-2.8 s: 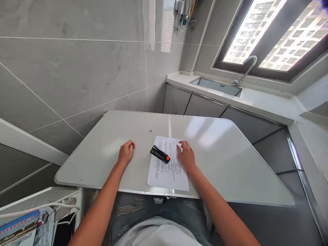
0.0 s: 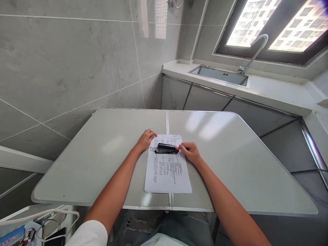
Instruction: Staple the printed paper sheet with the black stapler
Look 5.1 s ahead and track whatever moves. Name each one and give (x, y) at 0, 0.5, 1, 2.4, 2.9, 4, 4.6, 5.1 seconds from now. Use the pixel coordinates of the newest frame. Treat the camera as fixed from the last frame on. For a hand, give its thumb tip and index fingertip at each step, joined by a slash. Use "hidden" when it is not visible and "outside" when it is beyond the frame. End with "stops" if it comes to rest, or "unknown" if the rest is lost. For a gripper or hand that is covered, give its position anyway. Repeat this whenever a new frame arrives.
black stapler with orange button: hidden (167, 148) (168, 145) (166, 155) stops
left hand: (154, 135)/(157, 138) (141, 128)/(145, 126) (152, 132)/(160, 130) (164, 142)/(160, 136) (163, 140)/(159, 132) (151, 131)/(152, 133) (155, 132)/(154, 137) (156, 133)/(157, 133)

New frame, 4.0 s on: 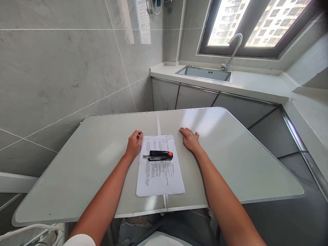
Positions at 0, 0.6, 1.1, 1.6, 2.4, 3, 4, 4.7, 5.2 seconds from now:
black stapler with orange button: (160, 156) (160, 156) (160, 154) (164, 146) (164, 146) (163, 146) (164, 150) (179, 133) (179, 138)
left hand: (141, 134)/(142, 136) (145, 135)/(145, 140) (146, 136)/(148, 135) (150, 139)/(150, 136) (155, 148)/(155, 146) (154, 148)/(155, 146) (155, 150)/(153, 146) (149, 139)/(149, 135) (147, 138)/(148, 139)
right hand: (185, 136)/(179, 130) (176, 137)/(172, 137) (159, 157)/(156, 151) (162, 149)/(161, 143) (163, 148)/(161, 143) (163, 148)/(160, 143) (161, 153)/(159, 147) (179, 135)/(177, 131) (179, 140)/(174, 135)

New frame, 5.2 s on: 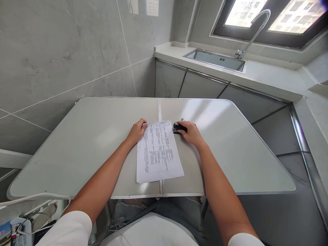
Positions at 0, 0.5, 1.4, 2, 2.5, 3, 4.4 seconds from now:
black stapler with orange button: (180, 128) (176, 128) (175, 129) (175, 130) (174, 130) (173, 132) (157, 142)
right hand: (180, 130)/(175, 125) (175, 129)/(169, 125) (174, 131)/(167, 127) (174, 130)/(167, 127) (173, 131)/(166, 128) (172, 132)/(165, 131) (160, 147)/(163, 145)

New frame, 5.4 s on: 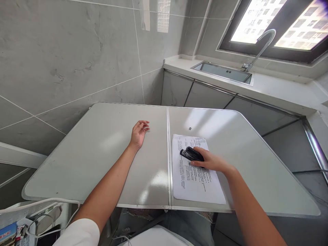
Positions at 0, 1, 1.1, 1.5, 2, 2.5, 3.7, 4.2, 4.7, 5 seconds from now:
black stapler with orange button: (192, 155) (195, 157) (195, 157) (195, 157) (195, 157) (195, 157) (195, 157) (195, 157) (192, 158) (185, 158)
printed paper sheet: (195, 169) (196, 168) (196, 168) (196, 168) (196, 168) (196, 168) (196, 168) (196, 168) (193, 170) (187, 170)
left hand: (143, 124)/(146, 125) (128, 122)/(133, 123) (128, 122)/(131, 123) stops
right hand: (194, 162)/(196, 158) (202, 134)/(205, 139) (202, 134)/(205, 139) (202, 135)/(205, 139) (201, 135)/(204, 139) (201, 135)/(204, 139) (201, 135)/(204, 140) (201, 142)/(197, 145) (191, 158)/(184, 154) (184, 157)/(178, 155)

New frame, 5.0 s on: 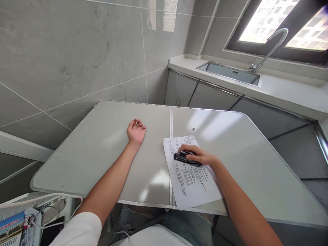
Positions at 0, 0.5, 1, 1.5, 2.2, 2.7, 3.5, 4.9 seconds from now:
black stapler with orange button: (188, 159) (183, 158) (163, 157) (145, 152) (146, 156) stops
printed paper sheet: (189, 170) (187, 170) (164, 170) (146, 166) stops
small strip of staples: (194, 129) (194, 129) (194, 129) (194, 129) (194, 129) (195, 129) (150, 120) (147, 122)
left hand: (134, 121)/(136, 121) (135, 121)/(136, 121) (128, 119)/(129, 120) (117, 117)/(118, 118) (120, 117)/(120, 122) stops
right hand: (187, 157)/(180, 155) (181, 161)/(177, 155) (158, 162)/(155, 154) (139, 158)/(137, 151) (169, 134)/(169, 133) (194, 130)/(194, 128) (150, 122)/(149, 121) (205, 135)/(207, 138)

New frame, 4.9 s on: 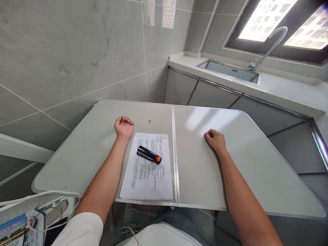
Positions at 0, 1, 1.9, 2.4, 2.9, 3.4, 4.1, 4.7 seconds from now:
printed paper sheet: (148, 165) (148, 165) (148, 165) (148, 165) (148, 166) (149, 166) (150, 163) (162, 160)
left hand: (122, 117)/(122, 120) (122, 116)/(123, 120) (129, 115)/(128, 119) (155, 135)/(153, 134) (155, 135)/(153, 136) (153, 132)/(151, 135) (155, 130)/(154, 132) (152, 126)/(152, 127)
right hand: (206, 134)/(209, 137) (206, 134)/(209, 137) (206, 134)/(209, 137) (206, 134)/(209, 137) (206, 134)/(208, 137) (174, 145)/(175, 149) (168, 146)/(176, 152) (179, 144)/(185, 150)

